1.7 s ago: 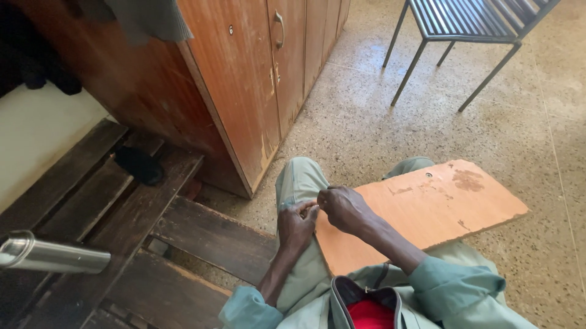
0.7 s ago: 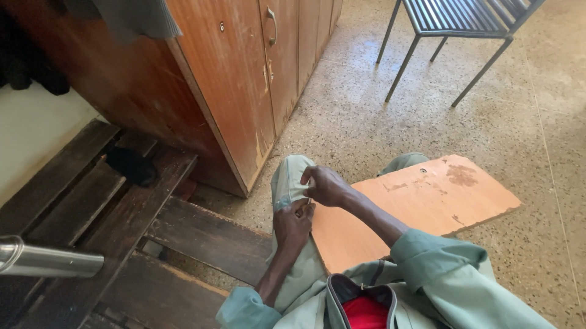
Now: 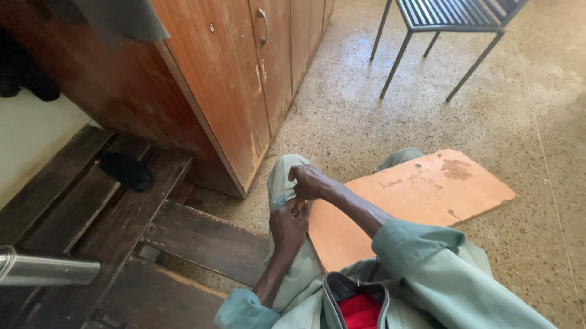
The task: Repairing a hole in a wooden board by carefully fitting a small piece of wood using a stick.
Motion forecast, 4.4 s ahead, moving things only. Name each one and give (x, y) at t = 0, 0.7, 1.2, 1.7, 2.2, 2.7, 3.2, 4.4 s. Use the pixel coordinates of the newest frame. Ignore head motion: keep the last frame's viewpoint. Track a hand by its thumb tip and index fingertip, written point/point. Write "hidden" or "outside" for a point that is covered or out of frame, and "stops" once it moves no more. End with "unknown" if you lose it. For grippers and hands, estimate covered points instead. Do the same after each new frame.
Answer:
thin stick: (301, 203) hidden hidden (316, 196) (326, 181) (315, 202) (316, 188) (318, 199)
right hand: (296, 187)/(291, 179) (295, 186)/(293, 182) (294, 183)/(297, 177) (315, 182)/(324, 186) (319, 180)/(318, 177) (324, 194)/(321, 192) (327, 184)/(324, 187) (327, 188)/(327, 191)

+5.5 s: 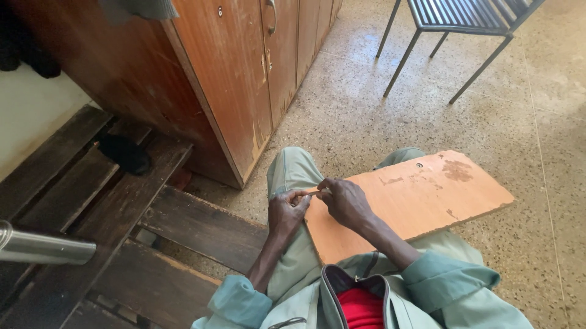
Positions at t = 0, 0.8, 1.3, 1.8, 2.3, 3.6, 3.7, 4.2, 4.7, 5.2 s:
right hand: (321, 194)/(320, 190) (313, 198)/(321, 201) (311, 193)/(318, 195) (319, 201)/(317, 200) (319, 195)/(314, 196) (313, 196)/(312, 194) (317, 192)/(316, 191) (311, 194)/(314, 193) (314, 196)/(314, 196) (307, 200)/(312, 202)

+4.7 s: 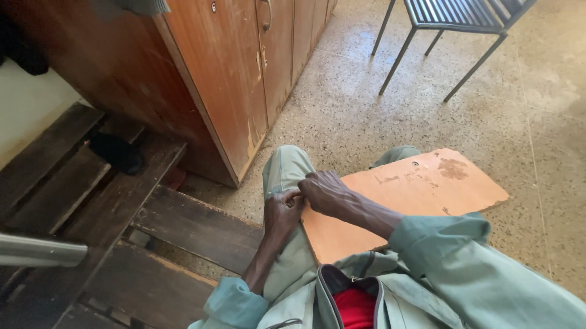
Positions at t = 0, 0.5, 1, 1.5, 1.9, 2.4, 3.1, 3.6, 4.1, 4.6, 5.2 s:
right hand: (310, 195)/(311, 196) (304, 199)/(309, 202) (299, 198)/(308, 199) (305, 197)/(313, 195) (309, 197)/(311, 198) (300, 180)/(305, 177) (305, 190)/(313, 189) (312, 194)/(317, 195) (306, 193)/(311, 194) stops

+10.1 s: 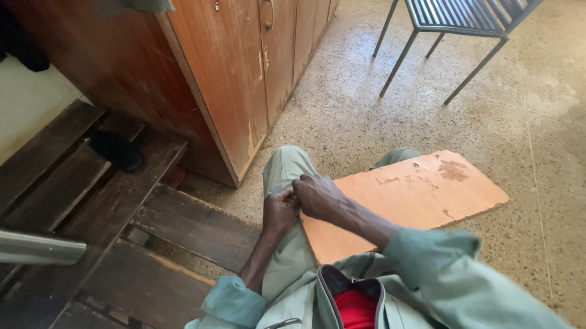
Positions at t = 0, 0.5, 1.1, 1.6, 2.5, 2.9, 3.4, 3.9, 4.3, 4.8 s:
right hand: (304, 201)/(305, 198) (299, 197)/(304, 195) (304, 197)/(306, 197) (304, 201)/(305, 194) (297, 198)/(304, 195) (309, 194)/(307, 192) (307, 192)/(305, 190) (282, 195)/(289, 193) (313, 197)/(306, 193) (316, 202)/(314, 201)

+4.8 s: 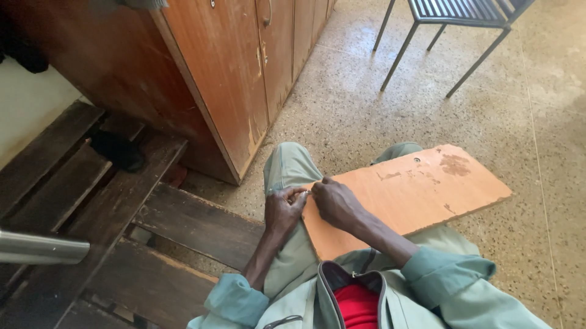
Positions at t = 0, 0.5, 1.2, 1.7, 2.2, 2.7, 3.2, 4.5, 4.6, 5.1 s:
right hand: (317, 198)/(316, 197) (310, 193)/(313, 193) (310, 191)/(311, 192) (309, 192)/(307, 192) (313, 201)/(311, 201) (295, 189)/(300, 189) (310, 193)/(313, 190) (299, 176)/(303, 172) (299, 176)/(302, 166) (301, 176)/(302, 166)

